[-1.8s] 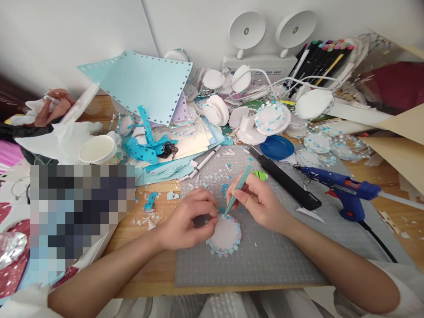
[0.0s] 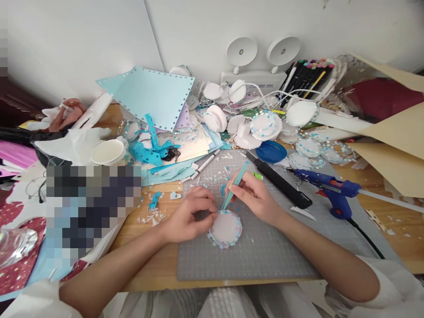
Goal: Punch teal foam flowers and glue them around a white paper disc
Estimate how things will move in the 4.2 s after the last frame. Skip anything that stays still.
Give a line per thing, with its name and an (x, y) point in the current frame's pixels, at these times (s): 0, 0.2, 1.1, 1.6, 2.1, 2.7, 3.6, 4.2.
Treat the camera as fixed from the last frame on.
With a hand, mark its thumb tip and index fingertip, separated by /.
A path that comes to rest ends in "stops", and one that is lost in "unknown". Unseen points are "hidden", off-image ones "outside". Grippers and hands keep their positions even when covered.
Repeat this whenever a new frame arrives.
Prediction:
teal tweezers: (236, 185) (236, 184) (232, 188) (235, 187) (238, 187) (252, 174) (242, 182) (241, 182)
left hand: (216, 214)/(215, 221) (217, 214)/(217, 221) (220, 214)/(217, 221) (219, 212)/(218, 216) (217, 211)/(218, 217) (220, 217)/(217, 217) (219, 214)/(216, 221) (218, 212)/(216, 210)
right hand: (230, 186)/(232, 190) (230, 186)/(231, 190) (226, 188)/(230, 190) (231, 187)/(232, 190) (234, 185)/(235, 189) (251, 166)/(251, 172) (242, 177)/(243, 181) (242, 178)/(242, 181)

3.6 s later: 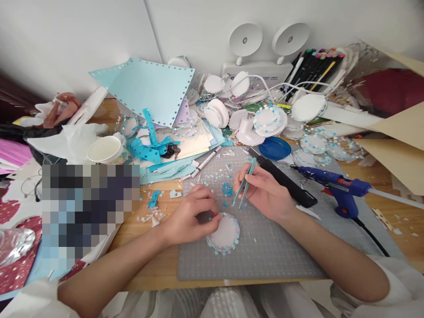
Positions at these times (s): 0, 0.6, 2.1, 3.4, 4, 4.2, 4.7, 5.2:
teal tweezers: (245, 182) (244, 182) (239, 191) (240, 186) (273, 161) (253, 176) (243, 185) (268, 164)
left hand: (220, 214)/(217, 221) (220, 212)/(218, 210) (208, 203)/(204, 208) (212, 196)/(208, 201) (207, 195)/(205, 201) (210, 194)/(214, 198) (213, 197)/(211, 201) (206, 193)/(202, 204)
right hand: (246, 176)/(246, 181) (246, 177)/(245, 180) (240, 197)/(235, 191) (237, 193)/(235, 188) (267, 166)/(263, 168) (254, 178)/(249, 175) (244, 190)/(241, 185) (262, 166)/(258, 168)

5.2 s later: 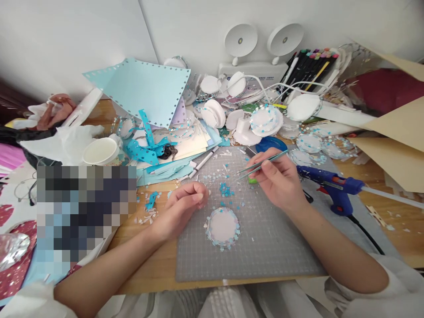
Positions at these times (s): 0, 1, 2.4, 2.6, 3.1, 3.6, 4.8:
teal tweezers: (264, 164) (241, 180) (244, 175) (241, 177) (238, 180) (239, 182) (243, 179)
tiny teal foam flower: hidden hidden (218, 187) (214, 190) (210, 191) (211, 192) (216, 191)
left hand: (203, 194)/(199, 205) (196, 189)/(203, 193) (210, 194)/(215, 194) (216, 200)/(216, 189) (211, 196)/(213, 195) (209, 195)/(213, 197) (210, 196)/(214, 198)
right hand: (259, 166)/(255, 168) (233, 185)/(234, 187) (244, 172)/(244, 176) (240, 175)/(241, 180) (236, 179)/(237, 183) (238, 181)/(238, 181) (241, 178)/(241, 181)

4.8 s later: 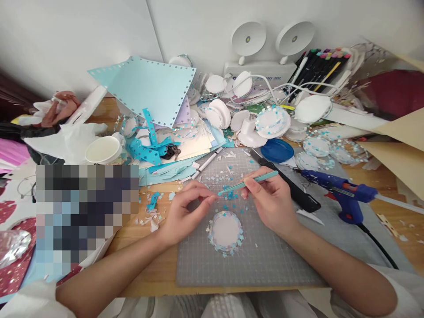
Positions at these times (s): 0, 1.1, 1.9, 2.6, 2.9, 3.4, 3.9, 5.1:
teal tweezers: (248, 183) (197, 215) (197, 221) (198, 226) (199, 225) (198, 224) (199, 223) (202, 224)
blue hot glue gun: (344, 192) (344, 192) (344, 192) (344, 192) (344, 192) (344, 192) hidden (266, 180)
tiny teal foam flower: (219, 194) (201, 181) (211, 188) (211, 193) (212, 192) (211, 192) (212, 190) (215, 191)
left hand: (213, 199)/(217, 202) (204, 191)/(202, 208) (211, 201)/(202, 219) (214, 205)/(205, 222) stops
right hand: (246, 182)/(246, 184) (226, 221)/(234, 220) (224, 214)/(237, 221) (235, 186)/(225, 189) (237, 188)/(230, 185) (361, 232)/(362, 232) unknown

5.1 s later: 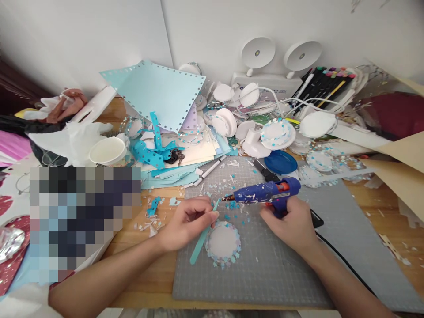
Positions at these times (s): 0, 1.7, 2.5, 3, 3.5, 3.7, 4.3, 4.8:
teal tweezers: (205, 234) (204, 234) (245, 224) (259, 196) (250, 200) (250, 200) (247, 200) (274, 179)
blue hot glue gun: (272, 193) (358, 219) stops
white paper disc with flower trim: (223, 242) (223, 242) (223, 242) (231, 238) (233, 239) (233, 239) (233, 240) (231, 243)
tiny teal foam flower: (219, 201) (211, 199) (224, 209) (233, 216) (228, 222) (228, 222) (227, 223) (225, 227)
left hand: (219, 212)/(209, 232) (213, 209)/(213, 228) (210, 205)/(205, 228) (224, 228)/(213, 240) (221, 222)/(209, 234) (222, 222)/(208, 234) (222, 223)/(208, 235) (222, 227)/(207, 239)
right hand: (265, 204)/(274, 213) (351, 265)/(369, 267) (234, 216)/(225, 214) (254, 195)/(255, 197) (244, 199)/(246, 202) (244, 198)/(246, 201) (240, 198)/(244, 201) (269, 179)/(269, 178)

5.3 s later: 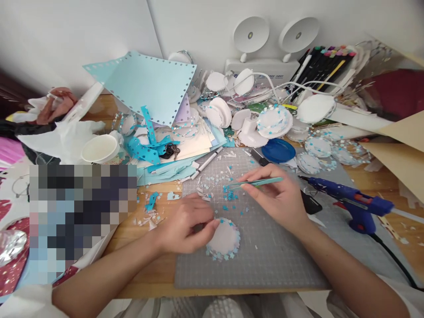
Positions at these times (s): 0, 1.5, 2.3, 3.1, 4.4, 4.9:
teal tweezers: (257, 183) (261, 182) (243, 190) (244, 191) (210, 243) (193, 234)
blue hot glue gun: (356, 202) (356, 202) (356, 202) (356, 202) (356, 202) (378, 191)
tiny teal foam flower: hidden (233, 189) (214, 198) (213, 200) (206, 195) (206, 199)
left hand: (216, 222)/(200, 234) (205, 197)/(200, 218) (212, 203)/(215, 203) (211, 205)/(213, 210) (210, 210)/(216, 227) (207, 207)/(205, 226)
right hand: (243, 185)/(250, 184) (249, 182)/(257, 183) (241, 188)/(247, 190) (240, 191)/(248, 192) (243, 252)/(229, 260) unknown

